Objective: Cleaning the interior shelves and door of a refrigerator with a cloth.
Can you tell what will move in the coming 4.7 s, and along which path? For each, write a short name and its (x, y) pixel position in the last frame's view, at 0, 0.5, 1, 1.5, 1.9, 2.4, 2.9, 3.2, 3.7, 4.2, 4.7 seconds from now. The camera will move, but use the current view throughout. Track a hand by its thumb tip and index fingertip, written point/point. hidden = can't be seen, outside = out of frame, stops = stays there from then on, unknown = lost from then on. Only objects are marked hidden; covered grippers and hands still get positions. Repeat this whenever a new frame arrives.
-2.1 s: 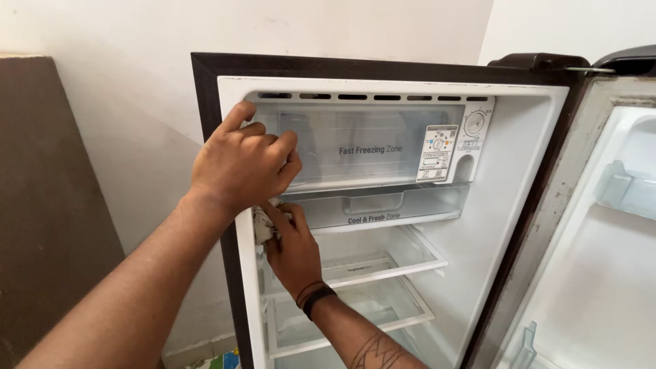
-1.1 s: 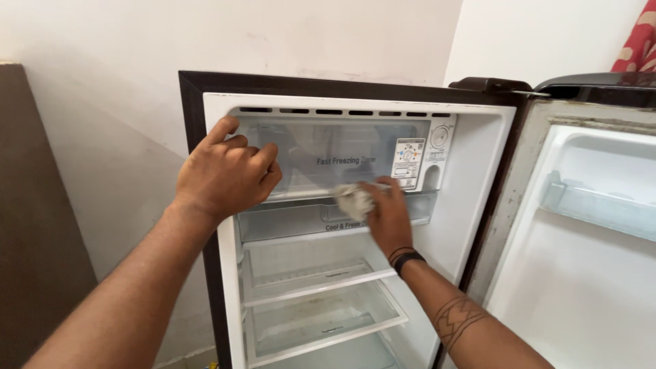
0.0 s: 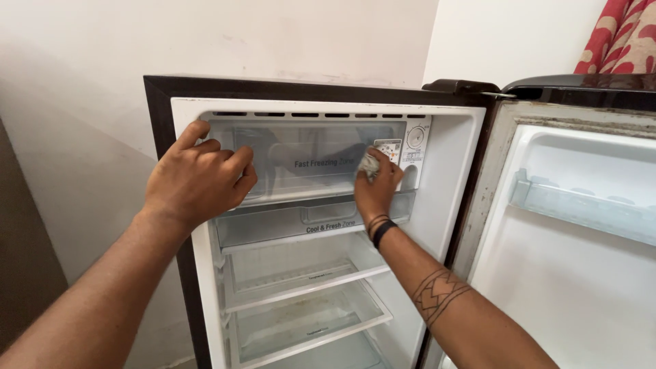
crumpled off-white cloth: (369, 166) (262, 141) (259, 160) (277, 139) (330, 106) (245, 109) (266, 158) (268, 164) (278, 176) (281, 174) (282, 196)
left hand: (244, 162)/(224, 170) (248, 165)/(241, 131) (245, 169)/(227, 153) (269, 153)/(265, 124) (329, 113)/(331, 87) (245, 130)/(259, 118) (265, 172)/(276, 149) (262, 188)/(291, 158) (276, 214)/(310, 187) (286, 204)/(308, 172) (263, 209)/(276, 176)
right hand: (362, 173)/(367, 149) (258, 142)/(276, 114) (349, 60)/(361, 35) (313, 102)/(346, 82) (334, 110)/(344, 84) (326, 104)/(341, 85) (326, 107)/(342, 87) (319, 109)/(342, 87) (317, 112)/(342, 90) (312, 117)/(343, 86) (311, 114)/(341, 86)

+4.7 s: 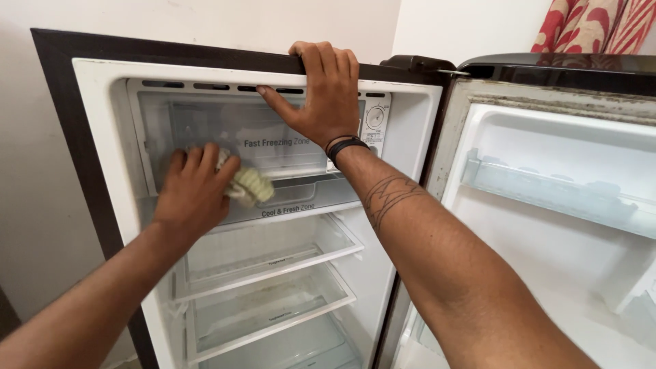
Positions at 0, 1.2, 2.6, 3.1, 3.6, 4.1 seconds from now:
crumpled off-white cloth: (238, 179) (223, 205) (255, 215) (271, 204) (294, 237) (313, 263)
clear plastic Cool & Fresh Zone drawer: (277, 201) (277, 201) (277, 201) (281, 201) (286, 223) (281, 229)
left hand: (216, 194)/(229, 158) (211, 221)/(222, 184) (243, 223)/(244, 189) (278, 222)/(295, 183) (283, 239)/(310, 208) (287, 265)/(312, 220)

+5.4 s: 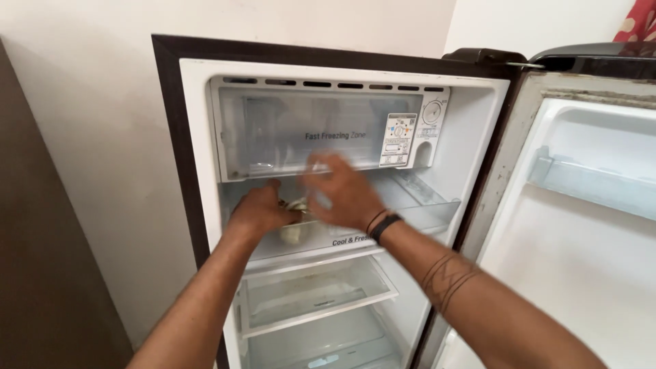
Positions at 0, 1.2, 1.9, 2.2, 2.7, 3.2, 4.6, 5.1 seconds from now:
crumpled off-white cloth: (293, 219) (353, 212) (373, 209) (351, 203) (353, 206) (356, 213) (359, 186) (372, 188)
left hand: (301, 221)/(281, 189) (291, 227)/(294, 229) (299, 223)/(296, 222) (299, 222)/(295, 220) (301, 223)/(296, 220) (300, 223)/(295, 219) (297, 221)/(294, 216) (298, 222)/(295, 222)
right hand: (312, 197)/(303, 177) (348, 222)/(346, 210) (370, 209)/(377, 203) (360, 218)/(358, 209) (367, 217)/(358, 201) (368, 211)/(367, 204) (318, 204)/(325, 184) (328, 199)/(346, 189)

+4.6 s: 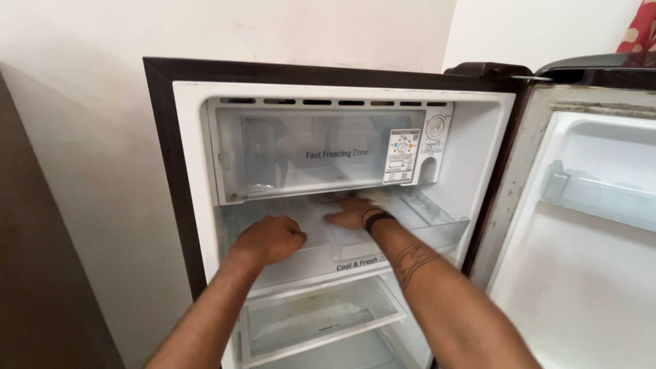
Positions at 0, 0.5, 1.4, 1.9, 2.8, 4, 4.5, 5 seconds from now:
crumpled off-white cloth: (364, 200) (378, 202) (311, 218) (317, 219) (307, 222) (305, 223) (345, 215) (339, 211)
left hand: (302, 240)/(299, 235) (303, 242)/(300, 241) (304, 242)/(304, 237) (302, 241)/(304, 238) (307, 240)/(296, 194) (295, 240)/(295, 221) (287, 237)/(303, 224) (293, 233)/(301, 227)
right hand: (323, 220)/(329, 199) (333, 216)/(352, 203) (328, 221)/(321, 212) (319, 229)/(316, 203) (314, 241)/(299, 214) (305, 245)/(293, 209) (351, 215)/(355, 202) (331, 222)/(329, 210)

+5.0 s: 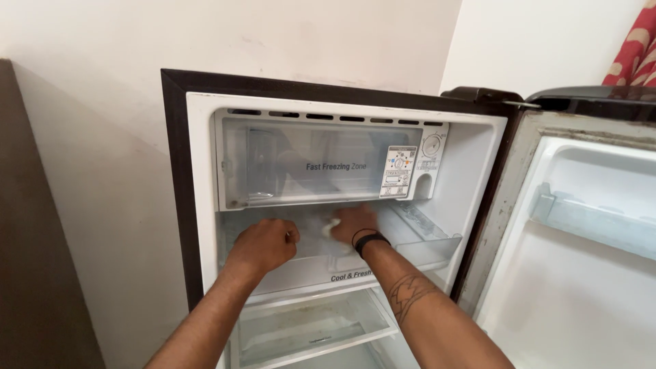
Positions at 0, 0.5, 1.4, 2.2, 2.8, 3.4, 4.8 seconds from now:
crumpled off-white cloth: (332, 227) (325, 229) (302, 249) (298, 258) (283, 233) (283, 227) (324, 245)
left hand: (285, 248)/(294, 242) (285, 246)/(292, 245) (289, 251)/(285, 216) (285, 259)/(276, 254) (262, 242)/(255, 236) (306, 234)/(298, 214) (309, 242)/(324, 231)
right hand: (324, 238)/(322, 225) (330, 235)/(317, 224) (301, 246)/(302, 252) (327, 257)/(326, 249) (347, 227)/(355, 239) (346, 228)/(352, 241) (338, 252)/(349, 227)

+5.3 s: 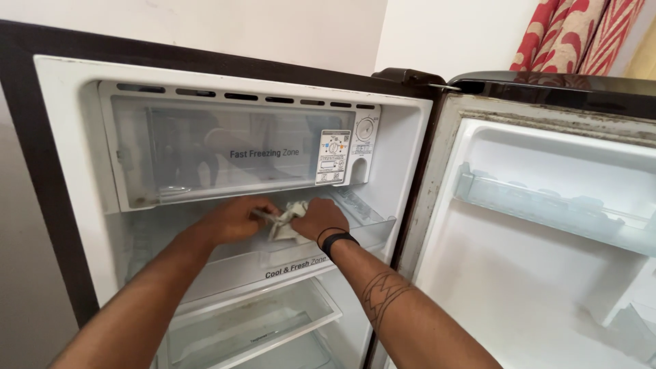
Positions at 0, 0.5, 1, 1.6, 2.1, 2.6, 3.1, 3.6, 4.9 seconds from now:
crumpled off-white cloth: (288, 222) (282, 229) (298, 199) (304, 187) (289, 209) (292, 194) (294, 194) (262, 154) (293, 204)
left hand: (260, 224)/(277, 216) (263, 244)/(277, 234) (269, 221)/(268, 186) (268, 215)/(276, 189) (284, 239)/(281, 196) (267, 197)/(281, 164) (273, 213)/(309, 200) (256, 195)/(281, 154) (282, 214)/(302, 178)
right hand: (289, 227)/(304, 219) (283, 243)/(272, 202) (303, 202)/(294, 193) (307, 193)/(312, 161) (289, 193)/(296, 208) (296, 193)/(287, 216) (304, 212)/(289, 219) (279, 213)/(291, 232) (276, 228)/(285, 218)

